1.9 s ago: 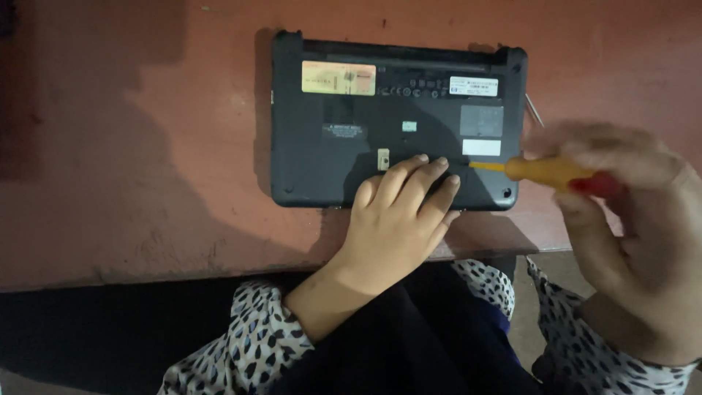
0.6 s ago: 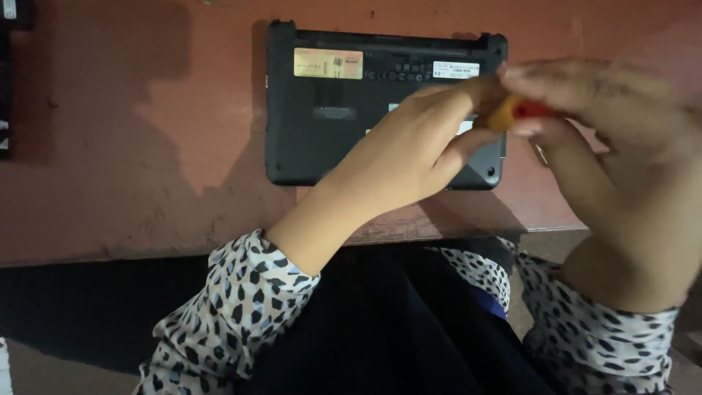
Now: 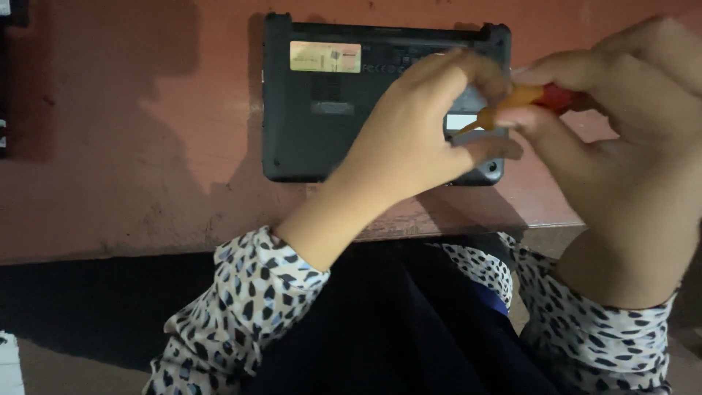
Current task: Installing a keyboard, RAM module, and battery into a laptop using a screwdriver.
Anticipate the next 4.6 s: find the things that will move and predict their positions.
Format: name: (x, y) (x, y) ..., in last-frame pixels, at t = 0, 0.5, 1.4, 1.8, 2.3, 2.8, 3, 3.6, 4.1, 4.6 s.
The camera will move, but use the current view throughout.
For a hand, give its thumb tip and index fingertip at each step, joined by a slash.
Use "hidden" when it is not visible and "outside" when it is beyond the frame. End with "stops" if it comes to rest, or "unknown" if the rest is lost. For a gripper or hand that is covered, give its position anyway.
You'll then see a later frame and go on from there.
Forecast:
yellow screwdriver with red cap: (516, 106) (506, 107) (421, 93) (414, 79) (397, 102) (380, 99) (399, 97) (378, 96) (371, 100) (388, 122)
left hand: (517, 141)/(504, 94) (518, 150)/(510, 82) (362, 142)/(349, 114) (361, 141)/(358, 135) (363, 146)/(339, 112) (402, 116)/(353, 66) (398, 124)/(366, 70) (392, 120)/(345, 55) (383, 121)/(366, 74) (387, 131)/(387, 92)
right hand: (497, 95)/(523, 74) (507, 92)/(535, 73) (435, 99)/(458, 43) (420, 92)/(446, 40) (394, 113)/(417, 73) (384, 85)/(388, 58) (372, 123)/(418, 46) (414, 88)/(348, 49) (383, 119)/(345, 60) (377, 129)/(361, 68)

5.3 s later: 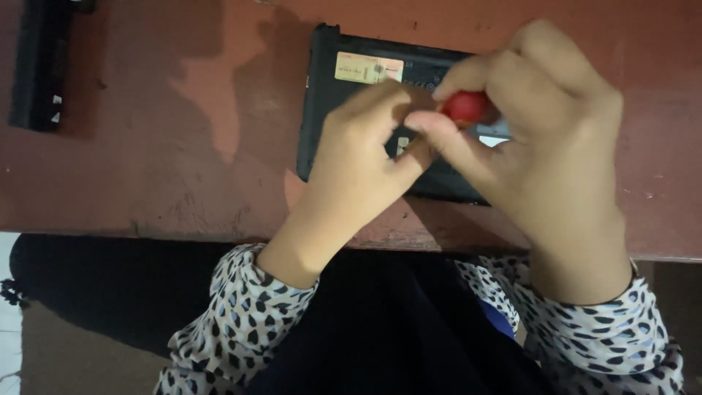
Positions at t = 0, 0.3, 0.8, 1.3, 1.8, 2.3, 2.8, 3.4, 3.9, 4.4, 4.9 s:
yellow screwdriver with red cap: (456, 114) (433, 117) (432, 137) (572, 171) (593, 186) (601, 191) (541, 284) (541, 274) (559, 274) (631, 222) (621, 201)
tiny laptop screw: hidden hidden hidden hidden hidden hidden hidden (446, 186) (456, 181) (530, 186) (525, 188)
left hand: (428, 133)/(427, 116) (428, 142)/(430, 93) (407, 148)/(393, 119) (89, 83)/(90, 77) (87, 87)/(96, 82) (91, 86)/(98, 72) (429, 191)/(412, 170) (445, 195)/(435, 168) (468, 195)/(452, 178) (473, 196)/(477, 185) (469, 195)/(475, 188)
right hand: (406, 106)/(442, 98) (463, 100)/(431, 88) (429, 166)/(431, 107) (618, 198)/(589, 155) (639, 221)/(610, 174) (651, 217)/(618, 177) (587, 290)/(566, 274) (556, 316)/(552, 268) (630, 346)/(594, 286) outside/(650, 215) (629, 218)/(666, 171)

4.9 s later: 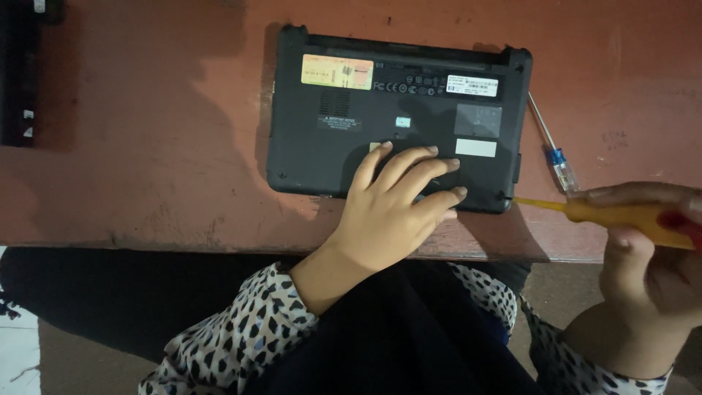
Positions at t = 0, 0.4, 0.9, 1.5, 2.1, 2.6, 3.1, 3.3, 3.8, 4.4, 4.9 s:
yellow screwdriver with red cap: (609, 214) (604, 208) (582, 214) (604, 215) (584, 190) (565, 190) (587, 211) (569, 200) (581, 208) (584, 207) (570, 213)
left hand: (454, 202)/(458, 196) (452, 195)/(457, 197) (462, 212)/(458, 197) (578, 224)/(592, 191) (560, 216)/(589, 167) (564, 222)/(578, 171) (561, 221)/(578, 193) (552, 224)/(571, 167) (562, 227)/(587, 191) (575, 241)/(586, 181) (576, 249)/(581, 205)
right hand: (616, 234)/(658, 182) (596, 225)/(638, 197) (555, 223)/(579, 195) (561, 214)/(603, 189) (622, 205)/(625, 167) (571, 205)/(605, 167) (567, 216)/(594, 180) (626, 223)/(622, 189) (612, 237)/(611, 212) (609, 211)/(588, 210) (598, 236)/(590, 228)

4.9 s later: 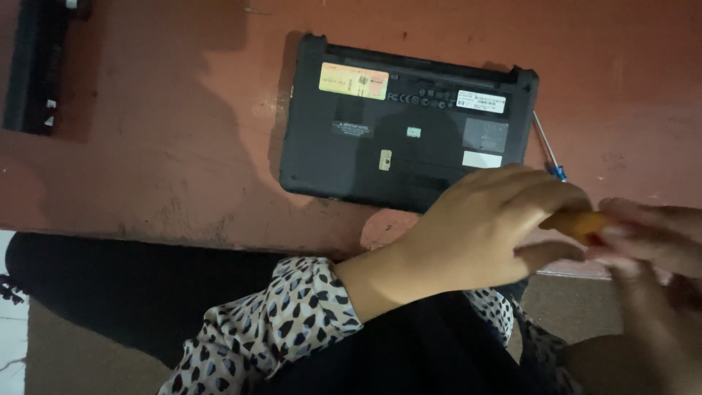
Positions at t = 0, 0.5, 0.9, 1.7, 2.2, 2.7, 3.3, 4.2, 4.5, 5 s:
yellow screwdriver with red cap: (574, 225) (575, 208) (588, 222) (604, 252) (585, 294) (583, 294) (583, 288) (559, 283) (496, 241) (372, 166)
tiny laptop screw: hidden hidden hidden hidden (433, 250) (434, 252) (402, 257) (373, 229) (357, 210) hidden
left hand: (580, 258)/(586, 216) (86, 106)/(75, 82) (91, 95)/(98, 95) (309, 164)/(320, 179) (427, 251)/(426, 244) (426, 252)/(416, 246) (395, 259)/(387, 260) (369, 232)/(358, 233) (349, 213)/(339, 218) (304, 190)/(297, 144)
right hand: (599, 248)/(591, 240) (616, 210)/(613, 192) (653, 239)/(609, 198) (605, 241)/(611, 222) (580, 270)/(574, 273) (571, 268)/(563, 278) (609, 290)/(605, 283) (608, 293)/(560, 259) (539, 285)/(613, 238) (402, 162)/(424, 123)

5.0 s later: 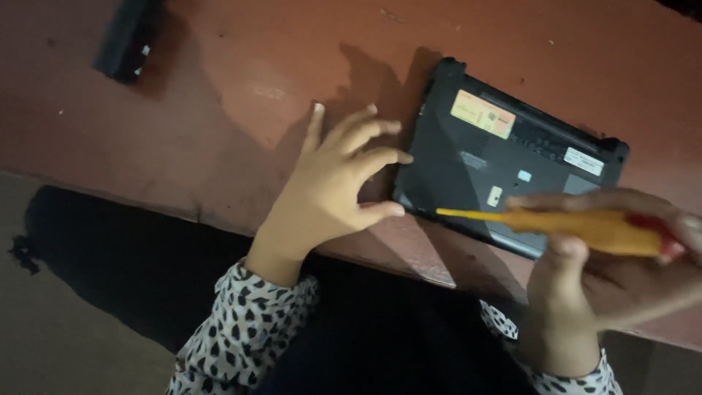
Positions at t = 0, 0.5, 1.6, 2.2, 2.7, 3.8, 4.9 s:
yellow screwdriver with red cap: (559, 225) (490, 191) (480, 201) (483, 230) (475, 183) hidden (469, 220)
left hand: (402, 210)/(407, 163) (398, 213)/(406, 163) (464, 206)/(450, 192) (461, 199)/(442, 201) (439, 186)/(445, 152) (479, 192)/(439, 177) (469, 211)/(448, 144)
right hand: (576, 223)/outside (485, 198)/(563, 180) (498, 218)/(506, 165) (481, 255)/(485, 231) (482, 222)/(490, 145) (442, 214)/(449, 167) (473, 229)/(459, 202)

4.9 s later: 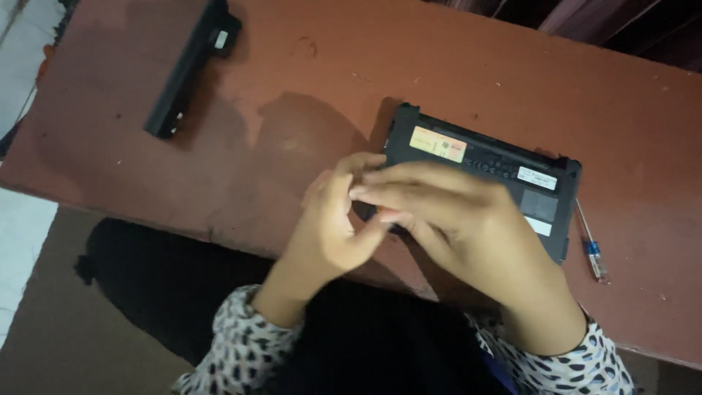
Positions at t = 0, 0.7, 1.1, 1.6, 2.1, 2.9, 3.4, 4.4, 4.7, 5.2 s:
yellow screwdriver with red cap: (386, 212) (395, 191) (392, 229) (659, 242) (607, 249) (607, 255) stops
black laptop: (474, 188) (474, 188) (474, 188) (474, 188) (474, 188) (474, 188) (474, 188) (470, 197) (430, 213) (439, 214)
black laptop battery: (191, 67) (191, 67) (191, 67) (205, 53) (489, 112) (492, 125) (485, 137) (491, 137) (429, 138) (440, 123)
left hand: (397, 210)/(379, 161) (379, 202)/(383, 189) (385, 229)/(370, 163) (195, 97)/(173, 91) (467, 114)/(475, 92) (478, 128)/(483, 106) (500, 165)/(492, 103) (437, 149)/(394, 85) (384, 233)/(344, 185) (399, 268)/(314, 219)
right hand: (384, 217)/(360, 192) (387, 214)/(377, 155) (362, 234)/(369, 215) (657, 274)/(658, 278) (612, 255)/(620, 243) (534, 136)/(545, 121) (502, 160)/(537, 131) (443, 142)/(467, 124) (381, 146)/(404, 127) (411, 124)/(418, 110)

